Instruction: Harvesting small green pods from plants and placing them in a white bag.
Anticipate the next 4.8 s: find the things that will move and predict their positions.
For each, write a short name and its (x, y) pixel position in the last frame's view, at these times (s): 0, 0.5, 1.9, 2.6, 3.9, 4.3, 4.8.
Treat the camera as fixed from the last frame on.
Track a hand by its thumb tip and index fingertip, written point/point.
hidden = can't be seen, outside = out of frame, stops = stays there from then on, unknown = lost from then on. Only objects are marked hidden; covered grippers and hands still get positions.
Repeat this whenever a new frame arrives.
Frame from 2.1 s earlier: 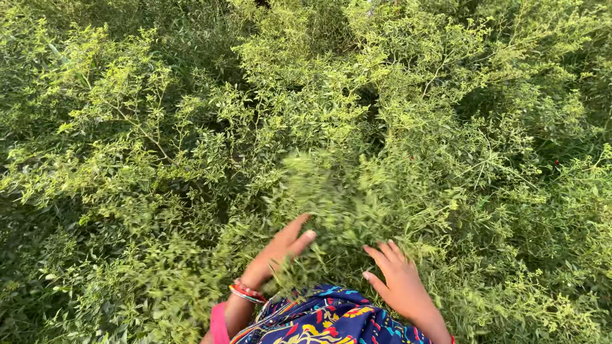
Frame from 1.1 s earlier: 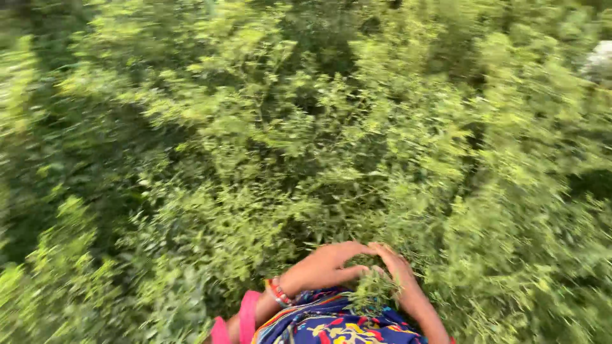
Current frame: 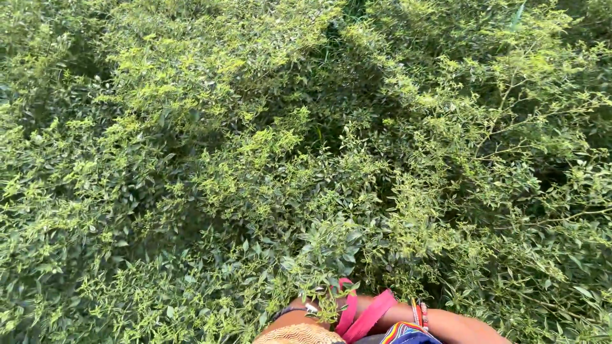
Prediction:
white cloth bag with pink handles: (361, 317) (335, 313) (300, 257) (332, 202) (432, 100) (404, 119) (405, 117)
left hand: outside/(501, 339) (458, 301)/(459, 270) (399, 224)/(407, 194) (437, 231)/(452, 210) (488, 180)/(514, 175) (450, 175)/(469, 170) (444, 167)/(463, 160)

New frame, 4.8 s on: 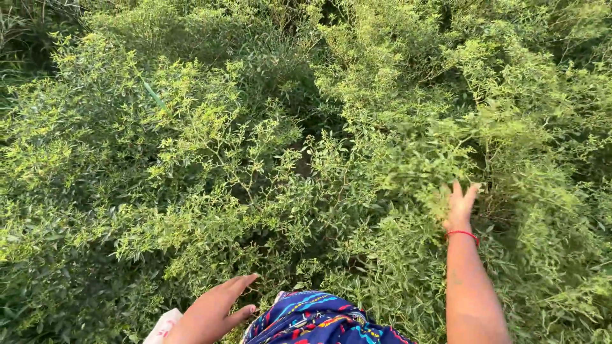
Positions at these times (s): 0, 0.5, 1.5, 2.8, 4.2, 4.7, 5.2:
white cloth bag with pink handles: (164, 328) (177, 326) (176, 323) outside (196, 305) (182, 320) outside
left hand: (252, 308)/(255, 272) (274, 309)/(277, 274) (375, 266)/(382, 231) (322, 243)/(324, 217) (321, 268)/(323, 265) (306, 249)/(303, 234) (191, 242)/(149, 239)
right hand: (477, 186)/(454, 181) (428, 202)/(415, 193) (350, 295)/(366, 247) (373, 248)/(362, 241) (378, 231)/(381, 209) (367, 283)/(349, 256) (377, 287)/(361, 254)

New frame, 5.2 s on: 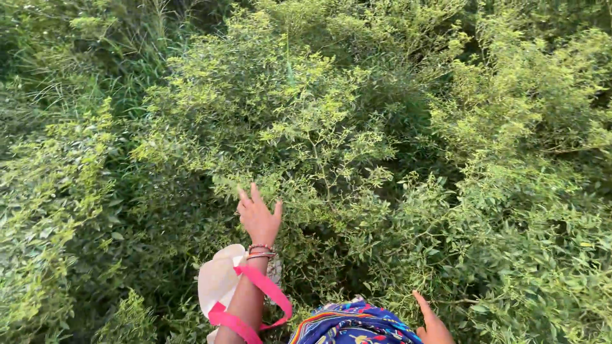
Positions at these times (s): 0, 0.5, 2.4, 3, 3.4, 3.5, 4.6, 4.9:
white cloth bag with pink handles: (226, 287) (231, 285) (242, 277) (247, 280) (243, 271) (222, 270) (165, 262) (191, 264)
left hand: (278, 202)/(250, 184) (246, 194)/(235, 184) (341, 228)/(343, 218) (354, 251)/(360, 232) (252, 181)/(255, 167) (225, 160)/(229, 141) (232, 183)/(221, 166) (283, 206)/(276, 189)

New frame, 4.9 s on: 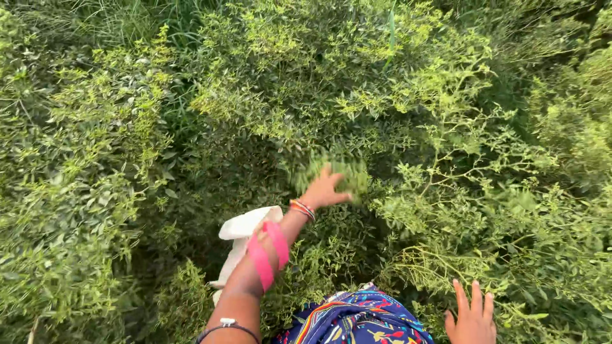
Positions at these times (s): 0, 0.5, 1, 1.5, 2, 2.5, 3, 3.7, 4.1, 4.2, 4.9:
white cloth bag with pink handles: (243, 244) (238, 250) (237, 283) (237, 316) (221, 303) (146, 280) (116, 291) (147, 296) (161, 298) (163, 296) (139, 254)
left hand: (350, 199)/(341, 174) (349, 223)/(337, 201) (367, 255)/(357, 218) (387, 310)/(377, 265) (351, 306)/(350, 268) (231, 229)/(232, 204) (202, 243)/(203, 217) (253, 252)/(257, 223) (270, 257)/(276, 228) (274, 259)/(279, 232) (238, 230)/(246, 208)
right hand: (449, 314)/(457, 281) (446, 316)/(453, 285) (443, 313)/(449, 282) (436, 329)/(442, 298) (425, 315)/(434, 286) (289, 253)/(282, 229) (310, 259)/(312, 251) (444, 309)/(439, 288) (461, 328)/(462, 309) (458, 333)/(459, 313) (417, 299)/(422, 282)

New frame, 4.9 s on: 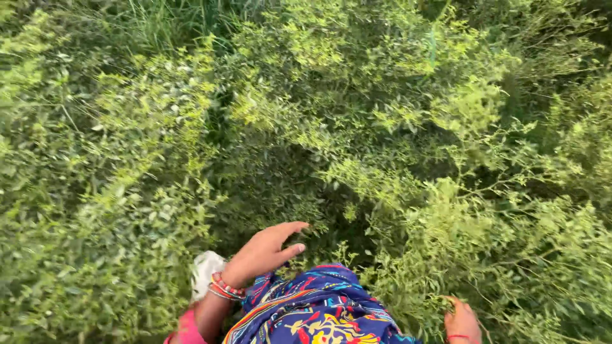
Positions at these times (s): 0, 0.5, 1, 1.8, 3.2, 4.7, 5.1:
white cloth bag with pink handles: (206, 272) (200, 257) (252, 259) (288, 195) (250, 222) (236, 209) (236, 209)
left hand: (302, 249)/(305, 226) (294, 224)/(296, 205) (333, 210)/(329, 192) (386, 152)/(384, 127) (314, 188)/(304, 171) (301, 195)/(299, 177) (301, 195)/(300, 177)
right hand: (448, 313)/(452, 296) (421, 263)/(422, 244) (369, 186)/(370, 163) (371, 221)/(368, 216) (375, 222)/(370, 210) (351, 180)/(355, 171) (351, 182)/(352, 181)

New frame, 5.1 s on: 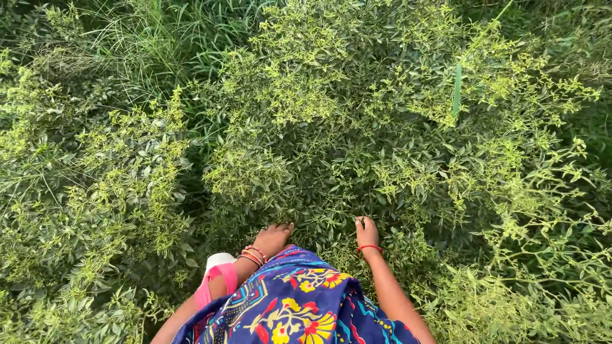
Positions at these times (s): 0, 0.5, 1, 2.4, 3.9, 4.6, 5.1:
white cloth bag with pink handles: (219, 267) (218, 266) (162, 294) (267, 226) (240, 242) stops
small green pod: (362, 224) (354, 223) (354, 207) (307, 245) hidden hidden hidden
left hand: (292, 247)/(293, 223) (297, 244)/(296, 222) (309, 164)/(319, 116) (364, 119)/(381, 104) (342, 268)/(353, 230) (330, 257)/(323, 232) (327, 243)/(317, 222)
right hand: (356, 221)/(358, 219) (356, 221)/(355, 222) (356, 208)/(355, 208) (311, 247)/(310, 238) (351, 261)/(350, 244) (407, 208)/(419, 194) (363, 252)/(370, 233)

